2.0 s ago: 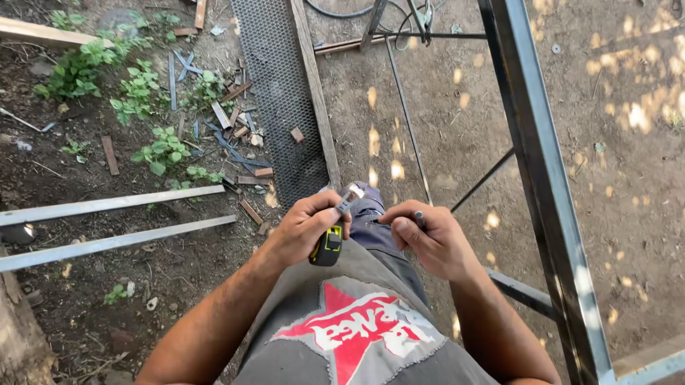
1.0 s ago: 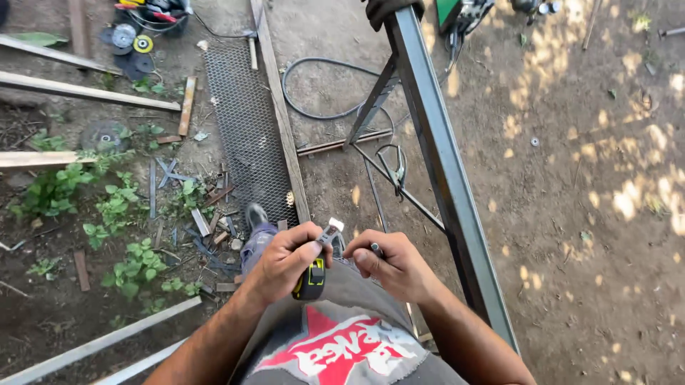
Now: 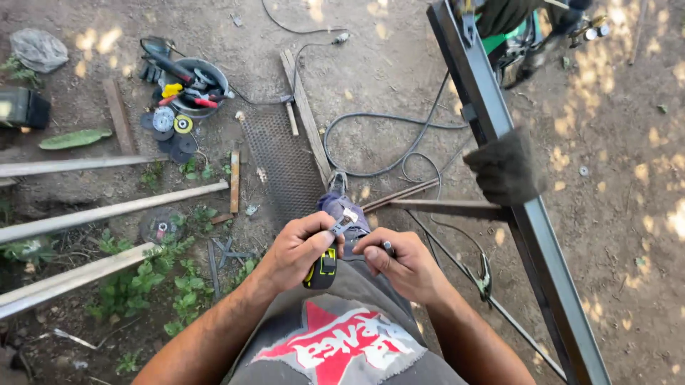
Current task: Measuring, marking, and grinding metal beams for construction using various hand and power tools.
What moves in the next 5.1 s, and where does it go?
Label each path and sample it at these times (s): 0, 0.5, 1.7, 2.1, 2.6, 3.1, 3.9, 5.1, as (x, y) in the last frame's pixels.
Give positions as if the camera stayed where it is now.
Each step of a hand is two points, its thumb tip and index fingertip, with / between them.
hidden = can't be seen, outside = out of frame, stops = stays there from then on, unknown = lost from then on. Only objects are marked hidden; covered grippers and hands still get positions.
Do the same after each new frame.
yellow and black tape measure: (322, 268) (365, 78) (367, 295) outside outside outside outside outside
thin dark metal rod: (387, 247) (432, 74) (416, 342) outside outside outside outside outside
long rusty square steel tube: hidden hidden (467, 128) (467, 128) (467, 128) (467, 128) outside outside
left hand: (335, 237)/(341, 250) (386, 50)/(391, 63) (379, 286)/(373, 297) outside outside outside outside outside
right hand: (367, 249)/(355, 254) (405, 64)/(397, 90) (406, 340)/(381, 331) outside outside outside outside outside

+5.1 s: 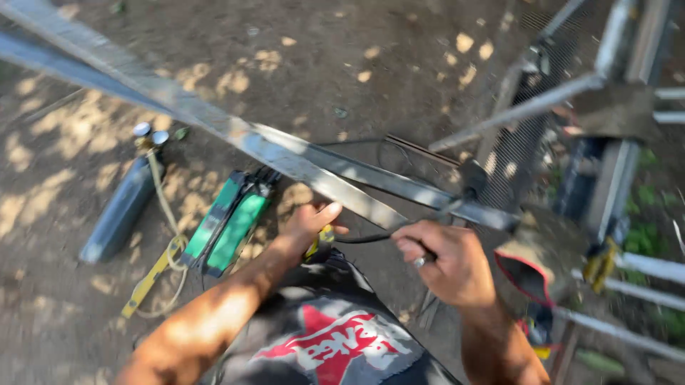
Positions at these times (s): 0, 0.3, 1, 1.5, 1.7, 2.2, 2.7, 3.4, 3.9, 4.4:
yellow and black tape measure: (319, 244) (325, 289) (376, 370) outside outside outside outside outside outside outside
thin dark metal rod: (423, 259) (387, 335) outside outside outside outside outside outside outside outside
long rusty square steel tube: (209, 118) (338, 182) (338, 182) (338, 182) (338, 182) (338, 182) (338, 182) hidden hidden hidden
left hand: (344, 211)/(342, 214) (336, 241)/(354, 255) (396, 337)/(397, 346) outside outside outside outside outside outside outside
right hand: (394, 246)/(391, 238) (365, 312)/(364, 315) outside outside outside outside outside outside outside outside

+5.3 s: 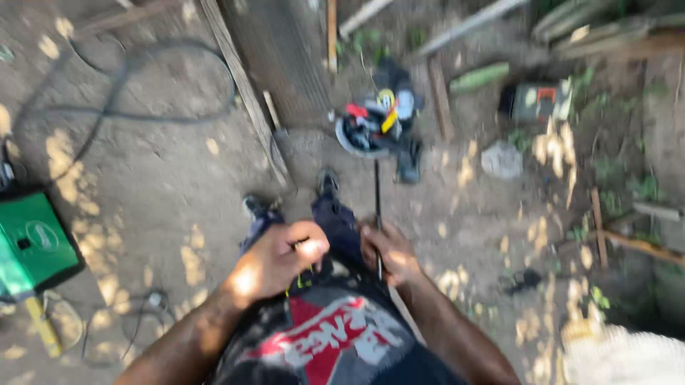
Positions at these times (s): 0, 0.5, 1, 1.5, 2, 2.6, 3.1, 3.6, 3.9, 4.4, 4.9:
yellow and black tape measure: (302, 280) (326, 275) (389, 202) (401, 175) (385, 169) (348, 167) (356, 168) (363, 170) (362, 148) (359, 143) (342, 146)
thin dark metal rod: (378, 219) (392, 188) (423, 163) (417, 146) (395, 122) hidden hidden hidden hidden hidden hidden
black corded angle grinder: (385, 142) (385, 142) (385, 142) (385, 142) (373, 131) (352, 136) (388, 133) stops
triangular metal square: hidden hidden hidden hidden hidden hidden (393, 142) (394, 168) (390, 160) (397, 150) (401, 149)
left hand: (321, 242)/(325, 256) (346, 246)/(343, 258) (399, 179)/(397, 178) (412, 156)/(405, 154) (388, 153)/(388, 160) (343, 154)/(349, 161) (382, 159)/(375, 147) (372, 152)/(373, 156) (368, 135)/(362, 136) (365, 130)/(359, 135) (356, 138)/(348, 139)
right hand: (362, 228)/(362, 240) (383, 191)/(373, 192) (413, 176)/(409, 173) (417, 156)/(411, 155) (409, 132)/(403, 131) (361, 144)/(368, 136) (400, 147)/(403, 148) (404, 156)/(395, 151) (399, 153)/(388, 148) (404, 142)/(392, 137) (408, 141)/(396, 136)

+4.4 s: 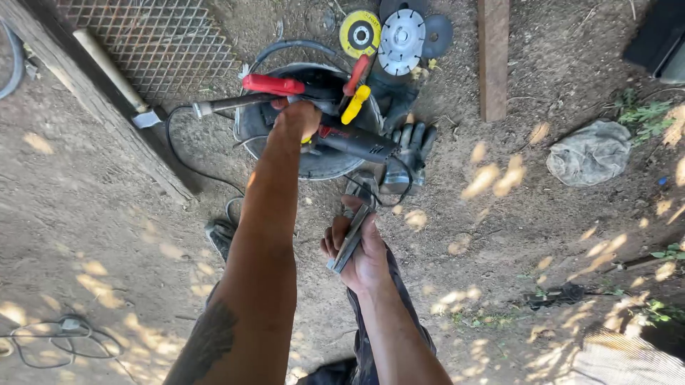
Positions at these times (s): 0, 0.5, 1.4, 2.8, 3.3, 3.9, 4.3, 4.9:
yellow and black tape measure: (307, 138) (280, 135) (279, 119) hidden outside outside outside outside
triangular metal square: (351, 240) (360, 242) (349, 228) (346, 243) outside outside outside outside
red marker: hidden hidden hidden (280, 110) outside outside hidden hidden
left hand: (316, 112)/(310, 116) (306, 119)/(295, 117) (311, 110)/(308, 113) (305, 142)/(283, 127) outside unknown
right hand: (373, 216)/(345, 196) (383, 219)/(352, 198) (372, 207)/(339, 186) (372, 221)/(370, 215) outside outside unknown

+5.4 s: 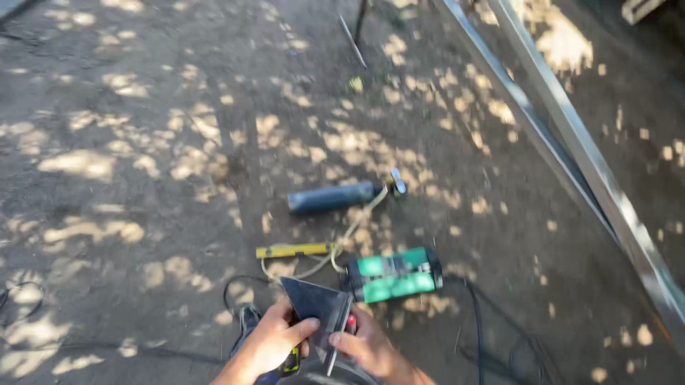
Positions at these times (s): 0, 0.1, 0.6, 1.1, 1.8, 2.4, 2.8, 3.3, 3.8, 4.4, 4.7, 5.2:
yellow and black tape measure: (290, 360) (264, 320) (219, 176) (225, 51) (220, 12) (263, 14) (278, 4) outside outside outside stops
long rusty square steel tube: (583, 150) (583, 150) (583, 150) (583, 150) (583, 150) (583, 150) (583, 150) (583, 150) (583, 150) (583, 150) (583, 150) (438, 88)
triangular metal square: (321, 310) (288, 263) (228, 90) outside outside outside outside outside outside outside outside outside
red marker: (351, 322) (319, 275) (254, 103) outside outside outside outside outside outside outside outside outside
left hand: (318, 319)/(319, 307) (280, 267)/(284, 256) (222, 84)/(232, 91) outside outside outside outside outside outside outside outside outside
right hand: (329, 336)/(322, 319) (295, 286)/(298, 267) (233, 99)/(235, 103) outside outside outside outside outside outside outside outside outside

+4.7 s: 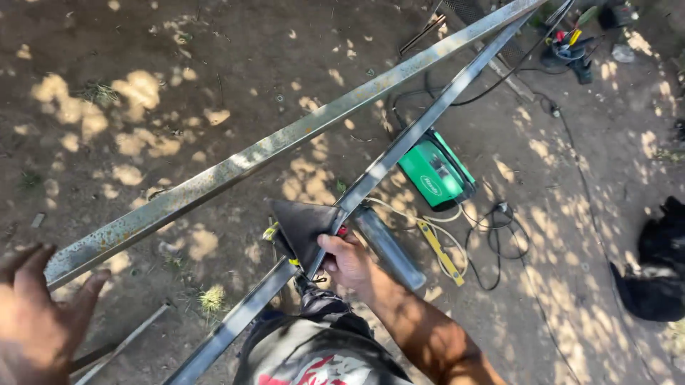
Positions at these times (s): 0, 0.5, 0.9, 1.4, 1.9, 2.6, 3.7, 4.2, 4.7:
yellow and black tape measure: (280, 241) (280, 241) (280, 241) (280, 241) (217, 310) outside outside outside outside
long rusty square steel tube: (273, 144) (288, 162) (256, 234) (229, 248) outside outside outside outside outside
triangular metal square: (307, 228) (289, 223) (293, 223) (269, 224) (200, 320) outside outside outside outside
red marker: (342, 231) (328, 224) (326, 215) (303, 218) (231, 294) outside outside outside outside
left hand: (102, 275)/(45, 246) (113, 308)/(74, 294) (152, 322)/(124, 331) (140, 306)/(121, 299) (168, 384)/(166, 355) outside outside outside outside
right hand: (322, 240)/(316, 242) (303, 234)/(300, 230) (304, 229)/(303, 223) (285, 236)/(278, 236) (219, 323)/(225, 318) outside outside outside outside

